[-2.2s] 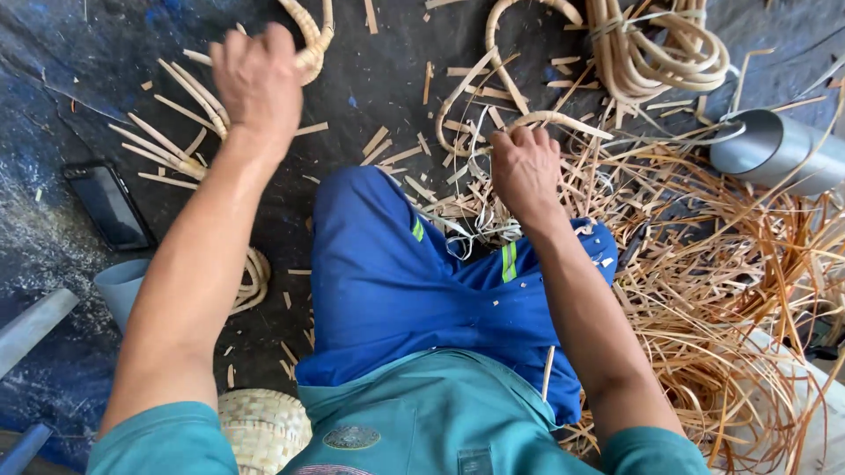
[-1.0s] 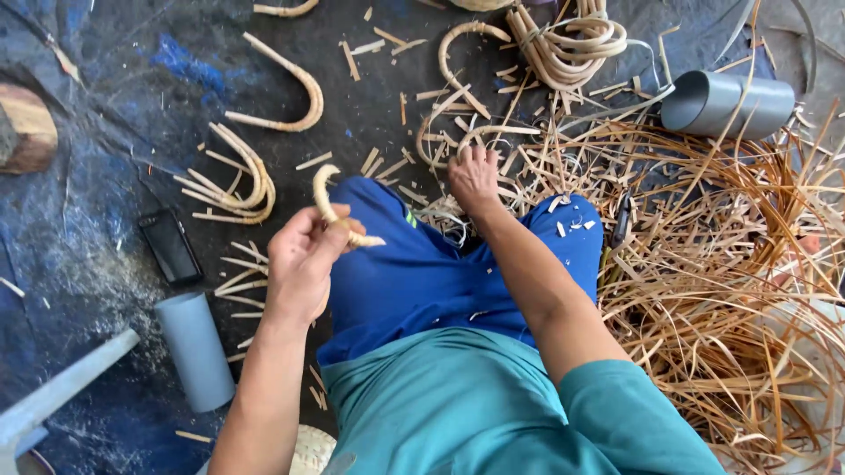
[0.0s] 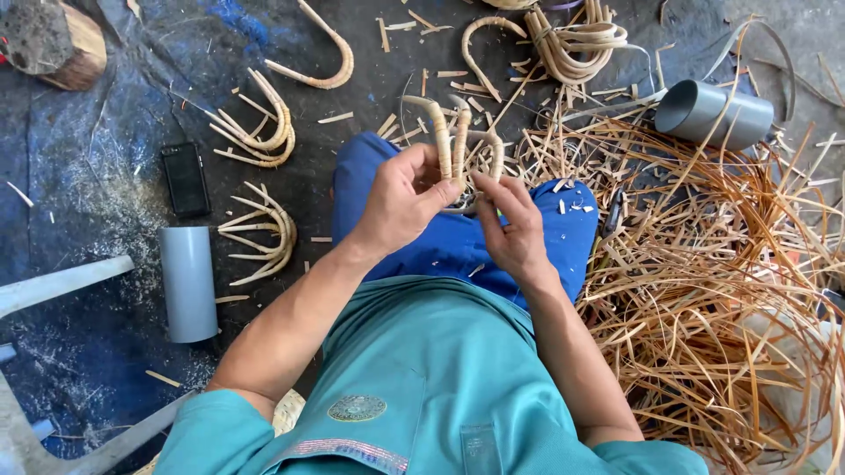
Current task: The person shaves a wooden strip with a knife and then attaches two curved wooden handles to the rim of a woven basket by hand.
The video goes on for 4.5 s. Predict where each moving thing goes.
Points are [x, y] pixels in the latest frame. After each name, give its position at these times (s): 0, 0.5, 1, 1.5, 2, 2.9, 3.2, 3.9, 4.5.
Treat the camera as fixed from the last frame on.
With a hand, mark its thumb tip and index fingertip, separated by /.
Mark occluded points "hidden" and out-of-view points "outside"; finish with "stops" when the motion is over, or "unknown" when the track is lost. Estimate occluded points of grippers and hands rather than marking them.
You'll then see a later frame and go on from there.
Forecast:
U-shaped wrapped wooden handle: [442, 139] [447, 153] [449, 158] [449, 160] [461, 156] [461, 34] stops
U-shaped wrapped wooden handle: [496, 152] [495, 160] [490, 163] [484, 163] [495, 158] [475, 160] [479, 194] [469, 229] [307, 211]
U-shaped wrapped wooden handle: [461, 139] [470, 154] [469, 159] [468, 161] [487, 156] [468, 162] [476, 195] [478, 226] [325, 216]
left hand: [459, 183]/[460, 167] [480, 191]/[480, 172] [478, 195]/[478, 174] [469, 193]/[471, 171] [472, 196]/[476, 170] [477, 213]/[479, 195] [457, 227]/[461, 213] [435, 198]/[457, 188] [294, 209]/[307, 190]
right hand: [472, 210]/[473, 180] [479, 209]/[490, 182] [481, 210]/[487, 186] [474, 214]/[485, 177] [485, 203]/[498, 175] [468, 219]/[474, 200] [504, 208]/[490, 186] [521, 208]/[496, 212] [450, 179]/[450, 172]

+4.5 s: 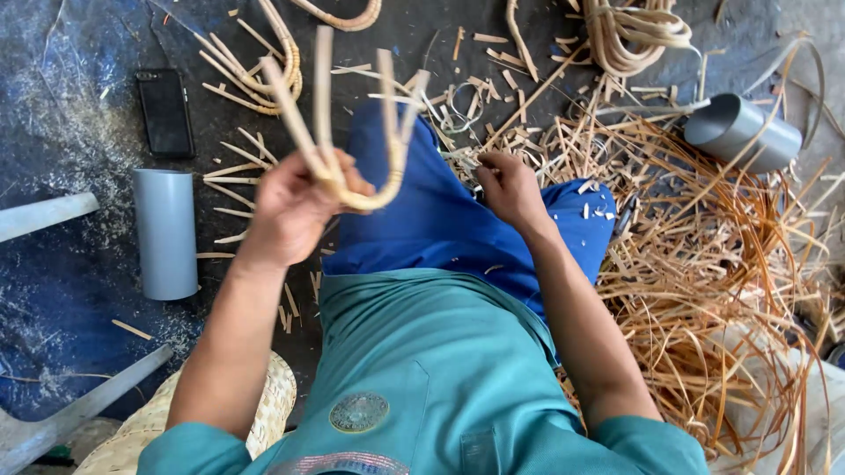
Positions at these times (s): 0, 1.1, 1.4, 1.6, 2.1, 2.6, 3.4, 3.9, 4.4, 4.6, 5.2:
U-shaped wrapped wooden handle: [367, 202] [315, 174] [425, 198] [501, 239] [580, 214] [584, 173] [568, 164] [568, 164] hidden hidden hidden
U-shaped wrapped wooden handle: [363, 198] [317, 188] [412, 201] [472, 227] [549, 195] [563, 160] [555, 165] stops
woven bamboo basket: hidden outside hidden hidden hidden hidden hidden outside [645, 54] [537, 138] [551, 173]
left hand: [335, 188]/[350, 167] [295, 177]/[302, 157] [392, 178]/[406, 166] [462, 203]/[473, 191] [475, 250]/[467, 200] [466, 248]/[447, 203] [465, 234]/[445, 191] [462, 222]/[445, 184] [415, 161]/[400, 125] [456, 219]/[432, 125] [563, 278]/[501, 159]
right hand: [482, 170]/[481, 161] [502, 48]/[502, 42] [424, 230]/[428, 189] [476, 247]/[486, 231] [557, 219]/[558, 214] [567, 170]/[565, 170] [565, 151]/[580, 134] outside [766, 126]/[708, 123] [617, 197]/[578, 176] [559, 204]/[533, 192]

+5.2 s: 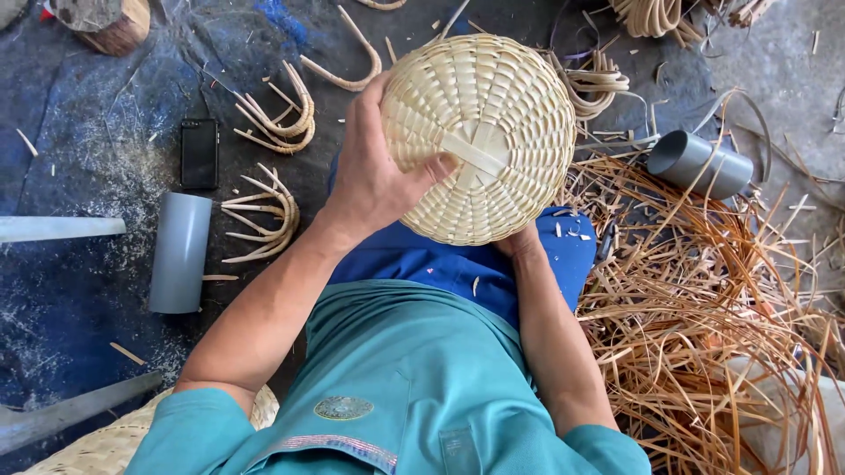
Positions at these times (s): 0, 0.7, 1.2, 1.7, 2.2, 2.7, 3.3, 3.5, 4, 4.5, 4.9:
U-shaped wrapped wooden handle: hidden hidden hidden hidden [495, 175] [529, 167] [699, 123] [655, 128] [540, 86] [523, 88] [514, 87]
woven bamboo basket: [478, 139] [466, 176] [496, 178] [503, 194] [312, 135] [350, 131] [444, 201] [465, 209] [471, 203] [460, 194] [458, 187]
left hand: [457, 171]/[389, 71] [459, 257]/[472, 172] [490, 283]/[525, 237] [518, 109]/[509, 97] [229, 73]/[224, 60] [269, 64]/[263, 62] [460, 103]/[444, 89] [506, 118]/[496, 98] [502, 144]/[498, 85] [484, 174]/[481, 87] [455, 214]/[451, 54]
right hand: [503, 185]/[481, 178] [543, 164]/[507, 152] [538, 117]/[556, 78] [539, 141]/[569, 78] [505, 184]/[505, 176] [537, 168]/[536, 165] [726, 128]/[744, 108] [649, 138]/[655, 117] [552, 82]/[548, 81] [532, 81]/[522, 86] [535, 85]/[517, 89]

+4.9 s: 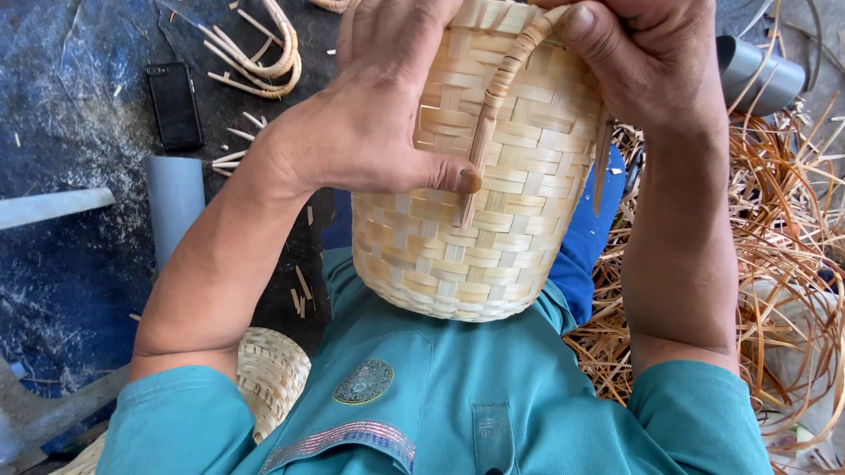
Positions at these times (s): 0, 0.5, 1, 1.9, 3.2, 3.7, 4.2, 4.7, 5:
U-shaped wrapped wooden handle: [548, 22] [557, 27] [564, 18] [556, 22] [559, 19] [547, 18] [558, 11] outside outside
woven bamboo basket: [473, 165] [471, 167] [476, 163] [469, 164] [472, 156] [468, 153] [475, 153] [488, 164] [496, 165]
left hand: [468, 195]/outside [470, 197]/outside [470, 226]/[430, 18] [466, 223]/[428, 32] [456, 204]/[421, 39] [463, 205]/[420, 37] [461, 207]/[426, 38] [473, 179]/[479, 130] [476, 173]/[486, 117]
right hand: [580, 22]/[552, 25] [561, 24]/[550, 10] [569, 14]/outside [570, 17]/[556, 16] [584, 13]/[571, 4] [573, 8]/[563, 8] [577, 3]/outside outside/[598, 1] outside

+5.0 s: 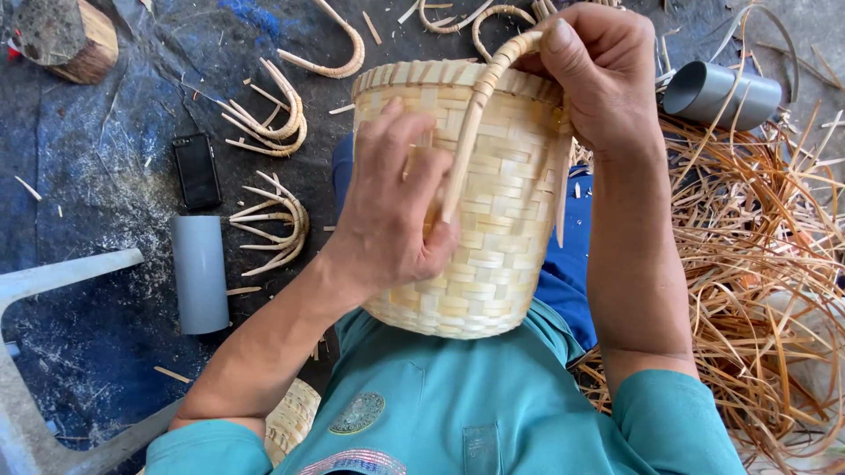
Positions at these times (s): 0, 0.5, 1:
U-shaped wrapped wooden handle: [528, 42] [524, 45] [587, 21]
left hand: [447, 206]/[446, 159] [466, 197]/[451, 144] [463, 203]/[442, 172]
right hand: [551, 26]/[531, 52] [548, 33]/[532, 59] outside/[614, 36]

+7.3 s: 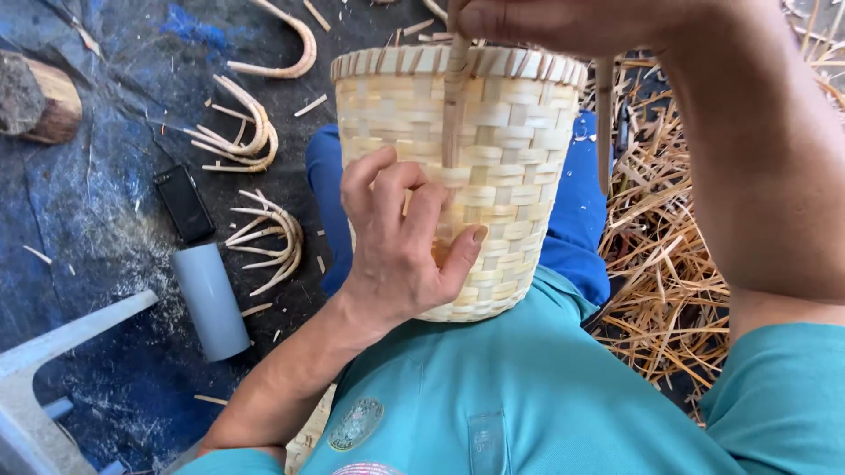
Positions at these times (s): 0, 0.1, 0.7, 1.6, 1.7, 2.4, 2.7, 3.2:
U-shaped wrapped wooden handle: hidden [464, 47] [475, 86] [493, 57] [490, 69] [501, 62] [500, 70] [519, 71]
left hand: [479, 232]/[448, 195] [479, 234]/[446, 200] [477, 239]/[442, 212] [458, 31]/[454, 43] [459, 27]/[456, 40] [469, 30]/[447, 51] [472, 30]/[460, 48] [470, 24]/[462, 34]

